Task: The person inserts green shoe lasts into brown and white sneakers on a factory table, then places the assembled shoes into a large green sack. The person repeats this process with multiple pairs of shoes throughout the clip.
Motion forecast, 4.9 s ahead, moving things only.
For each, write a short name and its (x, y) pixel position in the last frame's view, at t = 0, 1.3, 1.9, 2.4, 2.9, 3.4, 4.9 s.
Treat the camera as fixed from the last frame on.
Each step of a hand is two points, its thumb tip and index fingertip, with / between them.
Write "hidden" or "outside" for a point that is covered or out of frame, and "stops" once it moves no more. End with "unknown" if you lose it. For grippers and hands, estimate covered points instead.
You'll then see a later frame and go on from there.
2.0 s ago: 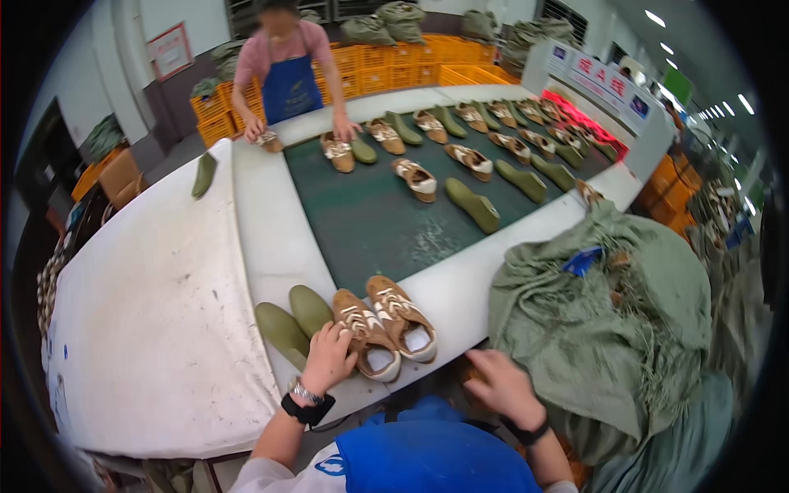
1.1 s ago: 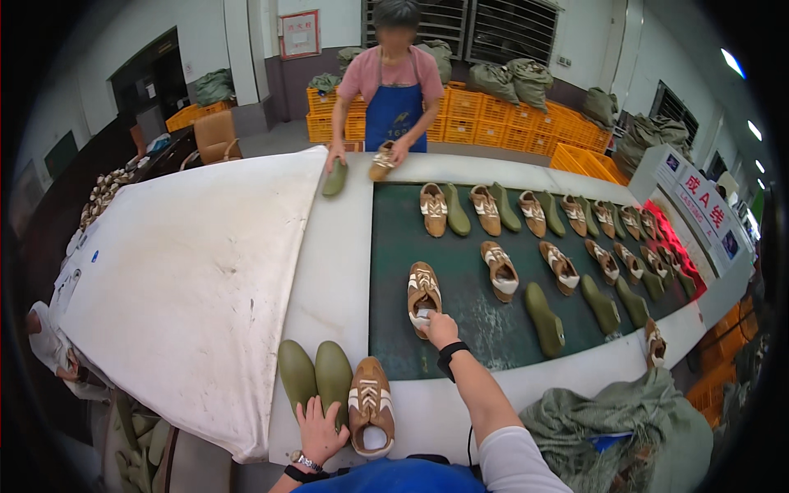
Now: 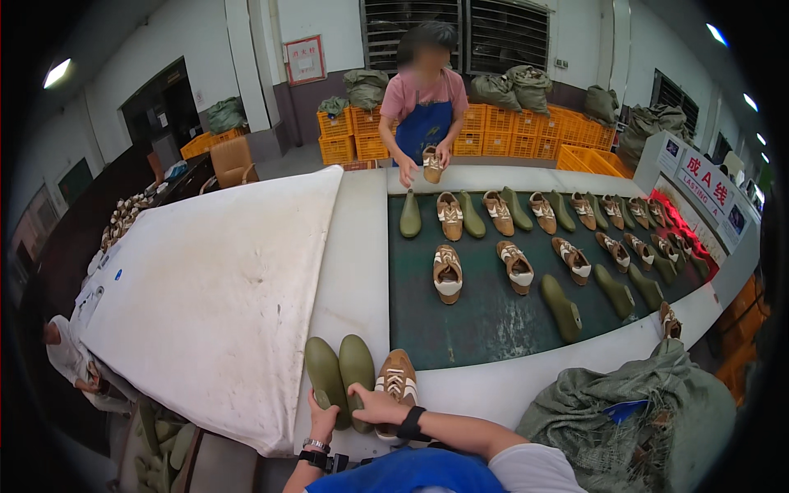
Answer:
brown and white sneaker: (396, 386) (396, 386) (382, 389) (388, 336) (389, 269) (392, 258) (392, 258)
green shoe last: (324, 380) (405, 303) (414, 297) stops
green shoe last: (357, 377) (499, 313) (508, 313) stops
green woven sack with blue tag: (629, 425) (629, 425) (629, 425) (629, 425) (629, 425) (629, 425) outside
left hand: (335, 409)/(315, 388) (410, 325)/(408, 308) (347, 446)/(348, 433) (340, 460)/(330, 423) (336, 455)/(329, 426) (340, 441)/(349, 416) outside
right hand: (354, 411)/(351, 390) (502, 336)/(500, 323) (394, 441)/(389, 429) (392, 357)/(398, 347) (387, 292)/(387, 279) (469, 375)/(473, 362) outside

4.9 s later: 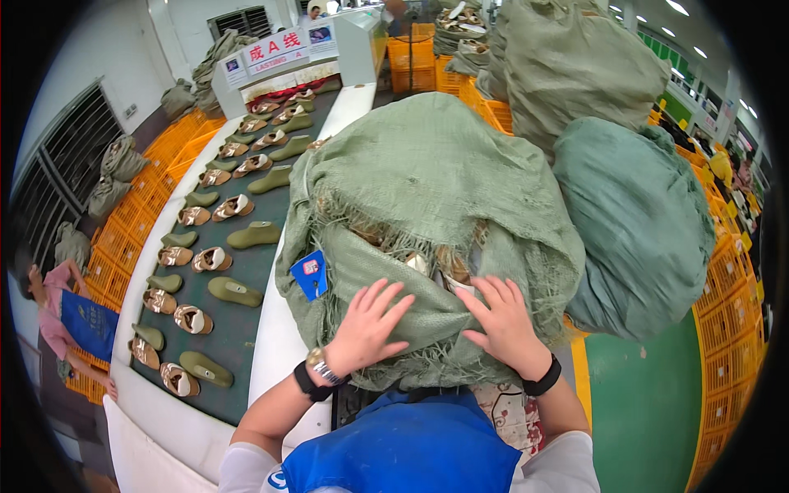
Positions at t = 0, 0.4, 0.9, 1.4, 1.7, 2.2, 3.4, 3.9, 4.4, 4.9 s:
green woven sack with blue tag: (432, 240) (425, 239) (423, 242) (431, 235) (436, 223) (421, 245) (418, 238) (433, 253) (427, 263) (422, 253)
left hand: (401, 339)/(401, 318) (375, 355)/(380, 341) (378, 341)/(381, 328) (349, 236)/(337, 228) (340, 193)/(348, 202) (362, 175)/(374, 140) (296, 141)/(320, 122) (321, 150)/(340, 140) (332, 157)/(341, 156) (334, 168)/(332, 161)
right hand: (477, 324)/(472, 299) (548, 338)/(544, 331) (581, 299)/(577, 290) (560, 232)/(568, 222) (577, 151)/(588, 142) (542, 180)/(545, 160) (518, 144)/(523, 142) (530, 141)/(533, 150) (526, 155)/(526, 167) (511, 162)/(505, 170)

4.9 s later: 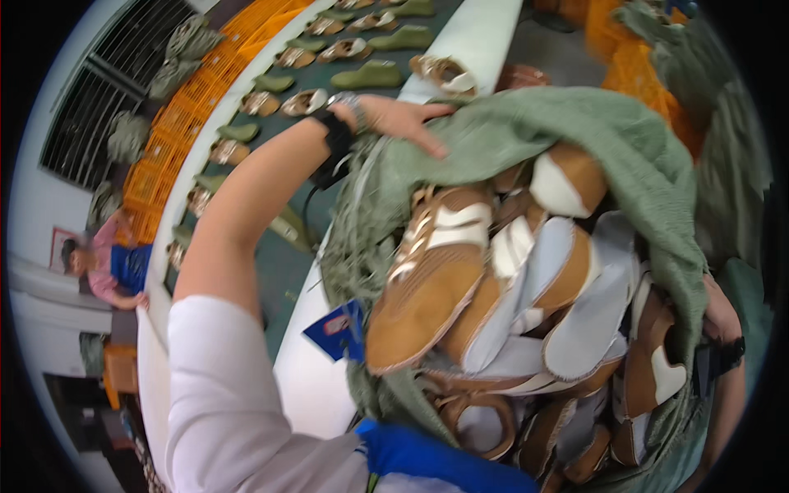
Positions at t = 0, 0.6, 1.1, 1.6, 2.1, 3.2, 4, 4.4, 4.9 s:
green woven sack with blue tag: (524, 290) (555, 273) (567, 260) (593, 265) (574, 295) (554, 309) (534, 280) (540, 295) (530, 282)
left hand: (442, 139)/(444, 113) (558, 92)/(559, 71) (626, 142)/(634, 92) (658, 78)/(657, 80) (624, 167)/(609, 169) (613, 438)/(633, 414) (314, 314)/(291, 241) (390, 366)/(390, 341) (324, 360)/(319, 348)
right hand: (692, 274)/(679, 270) (692, 255)/(685, 253) (683, 242)/(685, 234) (680, 232)/(661, 239) (687, 294)/(676, 294) (649, 435)/(651, 424) (589, 469)/(592, 453) (575, 461)/(575, 451) (557, 420)/(554, 417)

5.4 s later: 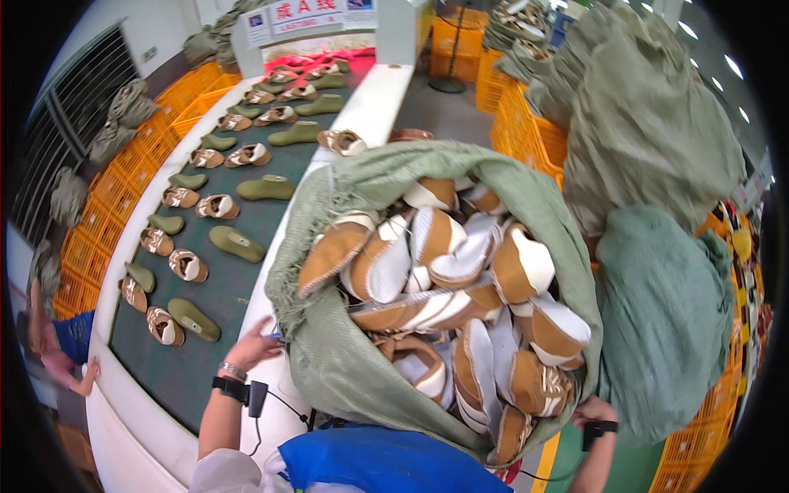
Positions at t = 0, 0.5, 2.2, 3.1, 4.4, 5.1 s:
green woven sack with blue tag: (438, 302) (414, 277) (423, 303) (206, 412) stops
brown and white sneaker: (335, 253) (335, 253) (335, 253) (214, 304) outside (234, 456)
left hand: (275, 339)/(273, 320) (278, 194)/(286, 184) (290, 305)/(297, 281) (128, 338)/(147, 328) outside (245, 475)/(219, 467)
right hand: (574, 410)/(571, 416) (477, 173)/(471, 152) (550, 316)/(540, 279) (508, 436)/(509, 411) outside (225, 459)/(213, 454)

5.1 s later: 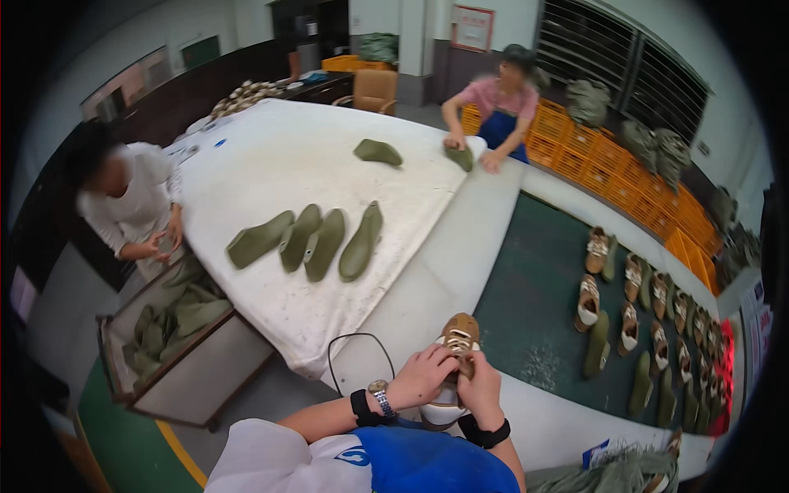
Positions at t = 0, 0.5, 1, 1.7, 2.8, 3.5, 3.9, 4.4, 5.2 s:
brown and white sneaker: (451, 367) (456, 368) (453, 381) (464, 405) (476, 194) stops
green shoe last: (360, 243) (360, 243) (360, 243) (360, 243) (380, 250) (419, 332) (431, 335) stops
brown and white sneaker: hidden hidden hidden hidden hidden hidden outside hidden (512, 388)
left hand: (442, 389)/(458, 367) (454, 361)/(457, 352) (451, 365)/(456, 348) (462, 359)/(467, 357) (390, 256)/(366, 235) (395, 314)/(413, 329) (434, 340)/(444, 344) (475, 431)/(504, 425) (482, 381)/(489, 390)
right hand: (461, 370)/(467, 357) (466, 372)/(472, 346) (478, 355)/(482, 351) (499, 371)/(501, 366) (455, 324)/(454, 316) outside unknown

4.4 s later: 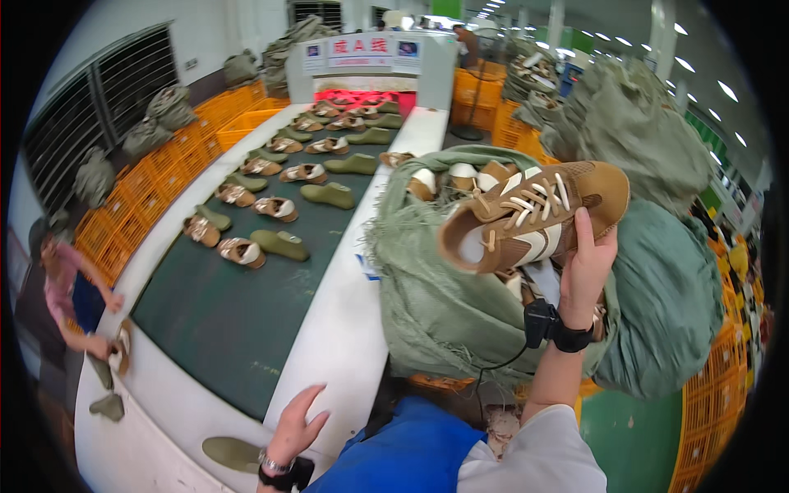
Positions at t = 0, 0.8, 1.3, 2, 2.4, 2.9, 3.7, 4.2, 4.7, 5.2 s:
green shoe last: (234, 454) (234, 454) (234, 454) (234, 454) (234, 454) (234, 454) (234, 454) (234, 454) (236, 457) (216, 403)
brown and white sneaker: (533, 217) (293, 368) (288, 380) stops
brown and white sneaker: hidden hidden (579, 314) (364, 334) (328, 350) (318, 352) stops
brown and white sneaker: hidden hidden hidden hidden hidden (545, 281) (385, 313) (179, 384) (140, 393) (140, 393)
green shoe last: outside outside outside outside outside outside outside outside (217, 466) (236, 460)
left hand: (331, 415)/(322, 387) (287, 401)/(299, 390) (281, 409)/(264, 399) (332, 398)/(309, 376) (326, 397)/(330, 395) (319, 417)/(302, 399) (371, 401)/(328, 363) (182, 420)/(189, 407) (223, 481)/(201, 476) (254, 471)/(230, 473)
right hand: (576, 213)/(580, 196) (491, 296)/(499, 279) (592, 320)/(596, 309) (446, 278)/(427, 270) (345, 394)/(335, 371) (540, 299)/(556, 277) (440, 265)/(422, 262) (319, 358)/(312, 347) (294, 480)/(268, 471) (226, 385)/(225, 383)

